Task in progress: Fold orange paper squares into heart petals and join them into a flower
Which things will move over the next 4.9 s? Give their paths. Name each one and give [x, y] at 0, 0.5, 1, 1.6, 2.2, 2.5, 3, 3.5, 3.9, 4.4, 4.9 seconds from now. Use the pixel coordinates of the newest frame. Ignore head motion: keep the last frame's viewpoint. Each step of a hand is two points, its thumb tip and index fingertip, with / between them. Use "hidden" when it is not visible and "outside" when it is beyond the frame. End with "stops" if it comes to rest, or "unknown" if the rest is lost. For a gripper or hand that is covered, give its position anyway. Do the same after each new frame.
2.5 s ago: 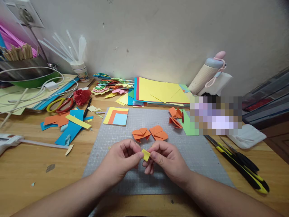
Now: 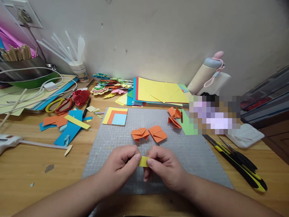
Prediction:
small bright yellow paper piece: [144, 162] [145, 157] [145, 153] [147, 151] [144, 156] [143, 154] [145, 158] [143, 162] [137, 166] [143, 148] [133, 141]
left hand: [141, 154]/[132, 170] [144, 157]/[140, 175] [143, 157]/[145, 146] [144, 155]/[145, 152] [144, 153]/[142, 157] [141, 156]/[139, 159] [144, 155]/[140, 161] [141, 164]/[137, 173] [141, 168]/[137, 175] [141, 146]/[137, 153] [135, 139]/[131, 146]
right hand: [147, 161]/[150, 169] [148, 155]/[151, 162] [147, 150]/[150, 157] [149, 148]/[150, 156] [145, 157]/[148, 163] [142, 158]/[147, 162] [146, 160]/[150, 164] [144, 165]/[151, 172] [147, 170]/[157, 176] [146, 147]/[150, 153] [154, 143]/[156, 152]

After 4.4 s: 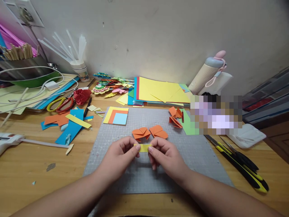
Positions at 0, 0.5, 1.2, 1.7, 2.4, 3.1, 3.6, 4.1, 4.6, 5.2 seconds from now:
small bright yellow paper piece: [144, 148] [134, 140] [144, 148] [140, 141] [109, 134] stops
pale yellow paper slip: [92, 108] [92, 108] [92, 108] [92, 108] [92, 108] [92, 108] [90, 106] [86, 103] [146, 151] [147, 162]
left hand: [142, 145]/[138, 152] [136, 139]/[132, 145] [142, 146]/[139, 152] [137, 138]/[132, 144] [96, 120]/[95, 121] [83, 133]/[85, 132] [97, 106]/[95, 103] [96, 103]/[94, 103] [148, 145]/[144, 148] [152, 152]/[146, 165]
right hand: [147, 147]/[151, 153] [156, 143]/[157, 151] [146, 151]/[149, 158] [151, 144]/[148, 147] [166, 130]/[162, 133] [165, 130]/[162, 133] [164, 129]/[161, 133] [160, 134]/[157, 139] [148, 149]/[151, 156] [147, 156]/[151, 165]

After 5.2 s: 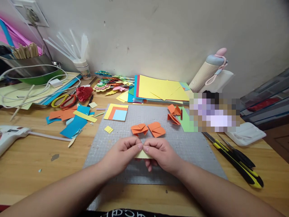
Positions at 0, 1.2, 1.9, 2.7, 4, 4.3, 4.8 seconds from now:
pale yellow paper slip: [143, 154] [130, 134] [103, 127] stops
pale yellow paper slip: [93, 105] [93, 105] [93, 105] [106, 106] [142, 159] [139, 145] [142, 144]
left hand: [147, 145]/[141, 156] [128, 129]/[124, 135] [99, 113]/[97, 112] [110, 109]/[104, 112] [142, 147]/[136, 159] [134, 140]/[130, 148] [132, 140]/[129, 144]
right hand: [142, 148]/[146, 157] [145, 140]/[142, 147] [142, 141]/[141, 150] [142, 142]/[141, 150] [139, 154]/[143, 162] [144, 140]/[148, 149] [143, 142]/[149, 149]

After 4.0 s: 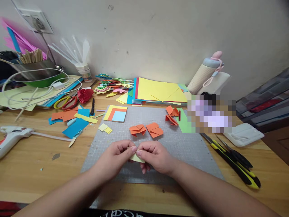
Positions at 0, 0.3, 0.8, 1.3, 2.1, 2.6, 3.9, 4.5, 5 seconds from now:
pale yellow paper slip: [137, 157] [136, 143] [139, 143] [137, 143] stops
stack of colored paper squares: [116, 114] [116, 114] [116, 114] [116, 114] [116, 114] [116, 114] [116, 114] [122, 113] [128, 112]
left hand: [139, 147]/[133, 158] [132, 140]/[128, 147] [130, 139]/[127, 144] unknown
right hand: [136, 153]/[140, 161] [141, 140]/[145, 149] [140, 142]/[146, 149] [139, 143]/[144, 149] stops

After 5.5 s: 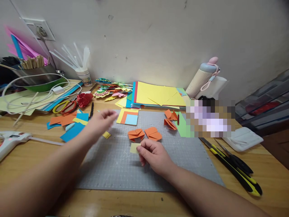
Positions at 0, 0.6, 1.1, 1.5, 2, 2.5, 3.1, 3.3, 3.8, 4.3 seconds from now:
pale yellow paper slip: [135, 148] [129, 143] [124, 155] stops
orange folded heart petal: [136, 134] [136, 134] [136, 134] [137, 136] [135, 133] [129, 135] [131, 139] [131, 140] stops
orange folded heart petal: [153, 134] [153, 134] [151, 135] [150, 134] [148, 130] [145, 136] [143, 139] stops
left hand: [118, 116]/[116, 119] [129, 143]/[128, 145] [128, 142]/[123, 140] [134, 131]/[133, 128] [134, 131]/[135, 131] [131, 132]/[130, 132] [133, 135]/[136, 135] [134, 137]/[137, 136] stops
right hand: [137, 147]/[142, 155] [155, 131]/[152, 136] [150, 133]/[155, 126] [148, 138]/[150, 128] [145, 130]/[145, 124] [144, 131]/[146, 128] [142, 134]/[141, 132] [143, 132]/[142, 131] [143, 132]/[141, 132] [142, 133]/[141, 133]

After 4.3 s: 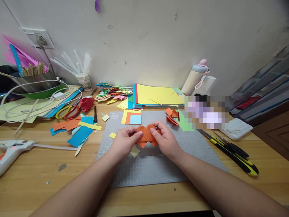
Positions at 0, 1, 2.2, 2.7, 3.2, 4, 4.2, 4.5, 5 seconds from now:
orange folded heart petal: [142, 137] [142, 137] [132, 134] [133, 134] [133, 133] [136, 135] [139, 138] [140, 139] [140, 141]
orange folded heart petal: [151, 134] [151, 134] [140, 124] [140, 124] [140, 124] [141, 126] stops
orange folded heart petal: [173, 121] [173, 121] [171, 120] [167, 123] [160, 129] [155, 130] [153, 131] stops
left hand: [145, 132]/[146, 132] [145, 133]/[147, 133] [138, 126]/[135, 130] [137, 126]/[136, 129] [137, 125]/[136, 128] [140, 127]/[139, 129] [143, 129]/[142, 130] [143, 130]/[143, 130] [144, 130]/[144, 129]
right hand: [151, 128]/[150, 129] [152, 128]/[151, 128] [167, 120]/[172, 118] [167, 120]/[167, 120] [156, 127]/[159, 126] [154, 125]/[155, 126] [153, 125]/[154, 127] [152, 125]/[152, 126] [152, 126]/[152, 125]

